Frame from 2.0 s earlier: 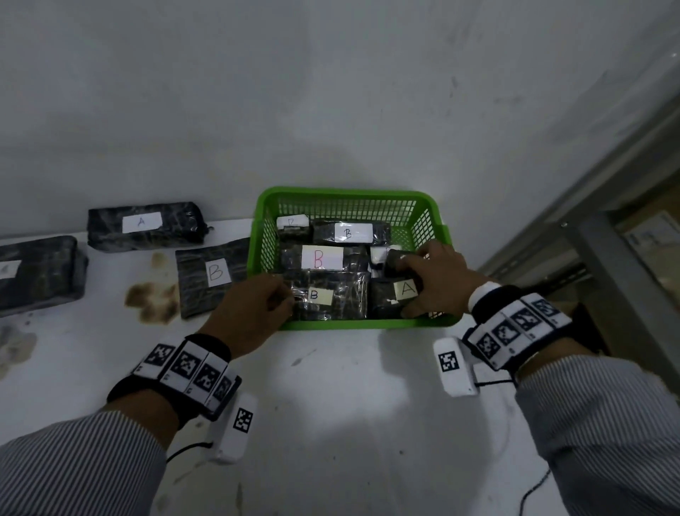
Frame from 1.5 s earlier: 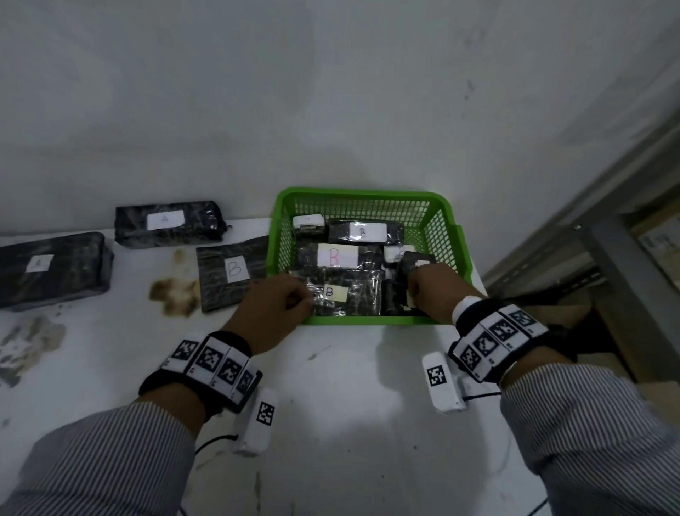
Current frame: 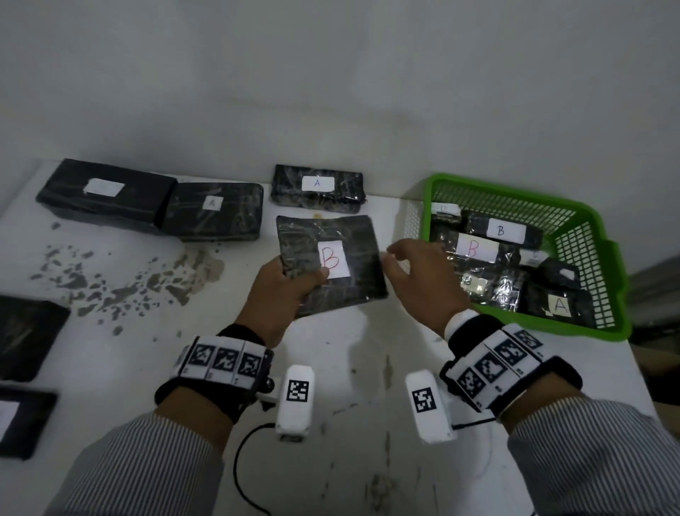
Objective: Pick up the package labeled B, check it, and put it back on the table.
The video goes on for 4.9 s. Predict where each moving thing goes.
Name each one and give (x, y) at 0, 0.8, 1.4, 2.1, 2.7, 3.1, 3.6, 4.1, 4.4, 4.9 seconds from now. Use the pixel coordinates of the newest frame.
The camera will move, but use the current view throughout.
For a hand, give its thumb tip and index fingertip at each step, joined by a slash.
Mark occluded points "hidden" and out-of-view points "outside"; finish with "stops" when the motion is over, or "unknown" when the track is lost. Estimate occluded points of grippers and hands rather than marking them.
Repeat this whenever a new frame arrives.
flat black package with red B label: (331, 262) (307, 306) (292, 303) (292, 314) (298, 324) (301, 327) (302, 331) (300, 328) (308, 327) (297, 284)
left hand: (325, 273)/(326, 259) (267, 290)/(270, 277) (270, 354)/(257, 284) (271, 357)/(256, 281) (261, 292)/(278, 296) (267, 291)/(270, 285) (268, 283)/(277, 290) (249, 276)/(276, 285) (262, 286)/(283, 290) (274, 303)/(266, 267)
right hand: (383, 255)/(386, 256) (339, 292)/(346, 287) (287, 348)/(325, 289) (298, 352)/(324, 299) (292, 327)/(326, 307) (287, 321)/(341, 286) (308, 281)/(344, 289) (358, 266)/(341, 295) (332, 274)/(340, 284) (328, 277)/(340, 288)

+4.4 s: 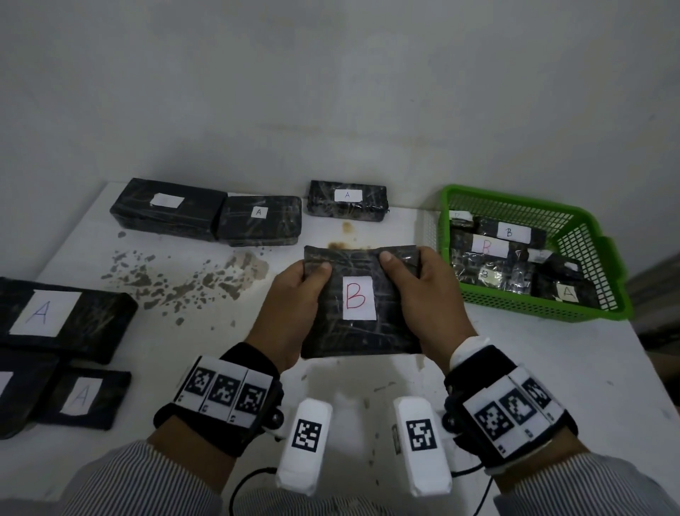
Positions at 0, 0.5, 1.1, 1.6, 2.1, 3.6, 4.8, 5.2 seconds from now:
flat black package with red B label: (360, 300) (351, 264) (353, 268) (367, 270) (355, 287) (364, 276) (355, 288) (353, 285)
left hand: (328, 260)/(343, 266) (339, 274)/(328, 248) (336, 269)/(316, 247) (348, 269)/(342, 261) (316, 238)/(327, 247) (341, 283)/(329, 249) (342, 259)/(338, 274) (315, 250)/(329, 263)
right hand: (384, 251)/(388, 261) (382, 252)/(388, 264) (369, 281)/(366, 262) (381, 253)/(392, 266) (379, 257)/(379, 272) (402, 271)/(396, 255) (365, 280)/(363, 286) (379, 263)/(377, 267)

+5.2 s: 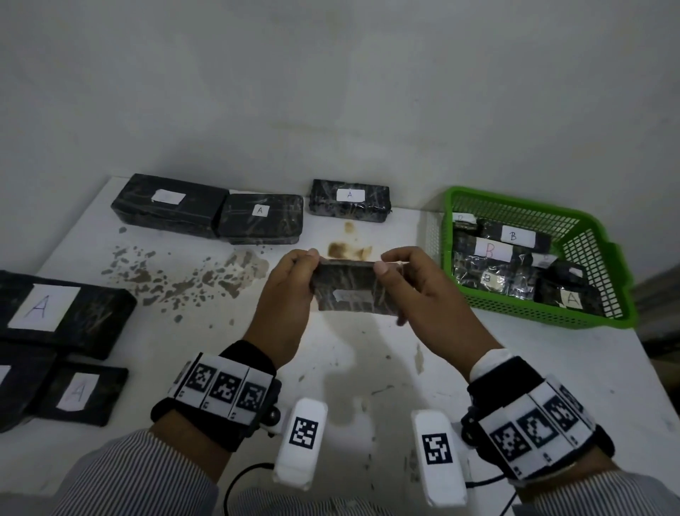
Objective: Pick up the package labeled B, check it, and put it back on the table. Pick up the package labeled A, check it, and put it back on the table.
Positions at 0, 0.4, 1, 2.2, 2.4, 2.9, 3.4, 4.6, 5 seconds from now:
flat black package with red B label: (353, 287) (377, 275) (365, 270) (372, 306) (377, 307) (423, 312) (357, 323) (181, 334) (169, 331)
left hand: (314, 251)/(328, 264) (343, 280)/(330, 245) (353, 258)/(349, 269) (342, 284)/(358, 271) (342, 267)/(373, 275) (388, 266)/(405, 269) (315, 313)/(328, 319) (109, 401)/(99, 387) (141, 324)/(116, 336)
right hand: (379, 266)/(377, 269) (408, 253)/(407, 253) (394, 248)/(399, 270) (384, 282)/(414, 266) (392, 286)/(406, 281) (476, 260)/(460, 288) (397, 294)/(391, 298) (190, 331)/(214, 321) (205, 300)/(222, 307)

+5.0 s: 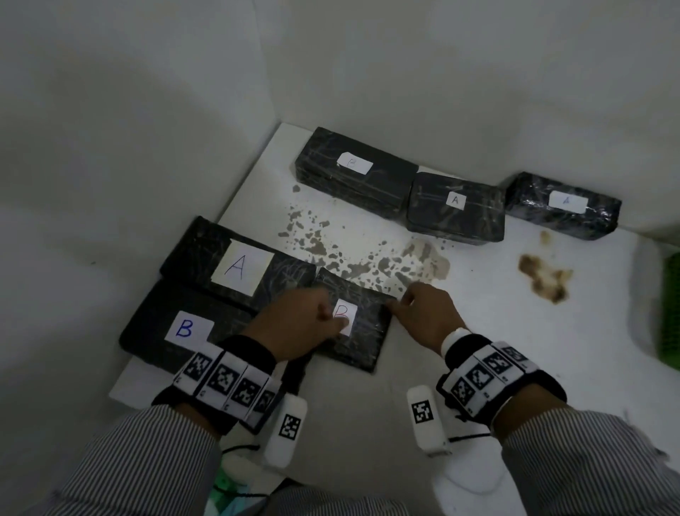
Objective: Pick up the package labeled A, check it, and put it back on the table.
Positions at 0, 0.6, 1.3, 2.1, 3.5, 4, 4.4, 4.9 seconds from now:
thick rounded black package with white A label: (456, 207) (457, 204) (514, 264) outside outside outside outside outside
left hand: (347, 320)/(321, 326) (424, 209)/(414, 234) (487, 277)/(457, 222) outside outside/(642, 345) (671, 336)/(631, 333) (661, 321)/(627, 327) outside/(639, 335)
right hand: (390, 297)/(405, 308) (484, 225)/(491, 233) (552, 306)/(607, 243) outside outside outside outside outside

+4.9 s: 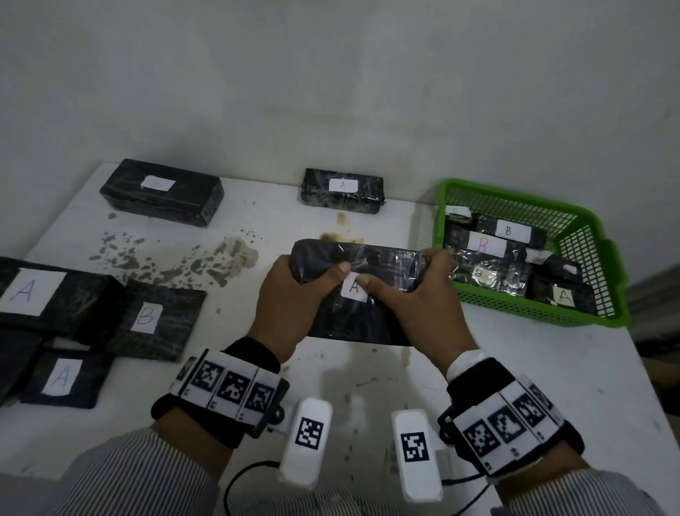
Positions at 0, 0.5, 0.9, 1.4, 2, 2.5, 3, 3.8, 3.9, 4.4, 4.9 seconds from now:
thick rounded black package with white A label: (358, 290) (363, 272) (360, 268) (358, 263) (356, 258) (360, 266) (364, 272) (363, 271) (372, 268) (361, 264) (365, 264)
left hand: (350, 263)/(328, 260) (349, 277)/(319, 241) (337, 257)/(311, 232) (342, 262)/(326, 255) (315, 235)/(316, 237) (307, 236)/(318, 240) (324, 245)/(326, 244) (347, 255)/(310, 225) (363, 271)/(307, 220) (343, 255)/(306, 219) (339, 252)/(339, 247)
right hand: (363, 274)/(411, 258) (360, 280)/(416, 233) (390, 250)/(391, 261) (368, 264)/(409, 243) (410, 240)/(407, 231) (388, 240)/(419, 218) (412, 232)/(418, 227) (371, 258)/(417, 234) (380, 250)/(423, 232) (370, 262)/(406, 226) (379, 259)/(409, 232)

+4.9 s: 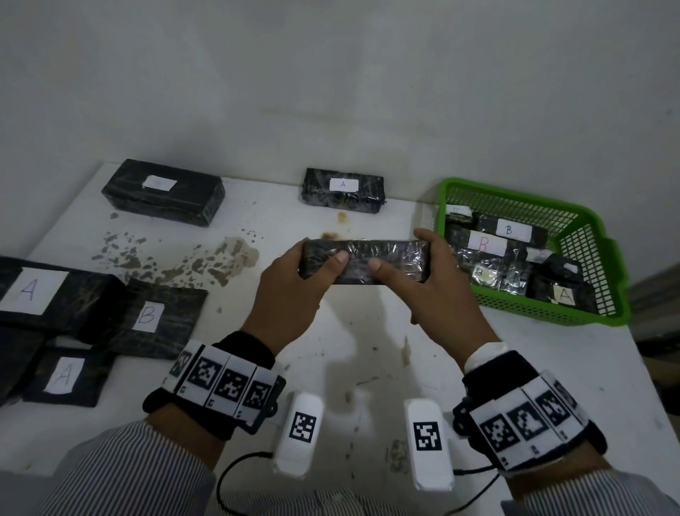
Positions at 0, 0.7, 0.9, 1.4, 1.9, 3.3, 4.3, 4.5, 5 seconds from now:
thick rounded black package with white A label: (365, 262) (362, 258) (360, 257) (365, 263) (370, 267) (369, 278) (364, 291) (330, 337) (212, 396)
left hand: (340, 250)/(340, 246) (311, 223)/(329, 229) (294, 240)/(315, 247) (343, 239)/(360, 252) (360, 257)/(368, 246) (349, 254)/(351, 252) (314, 272)/(314, 297) (277, 308)/(282, 330) (155, 396)/(157, 383)
right hand: (379, 257)/(410, 230) (408, 244)/(397, 239) (375, 271)/(392, 228) (380, 250)/(391, 224) (380, 255)/(394, 229) (383, 257)/(394, 250) (406, 262)/(417, 291) (368, 310)/(379, 310) (248, 372)/(258, 374)

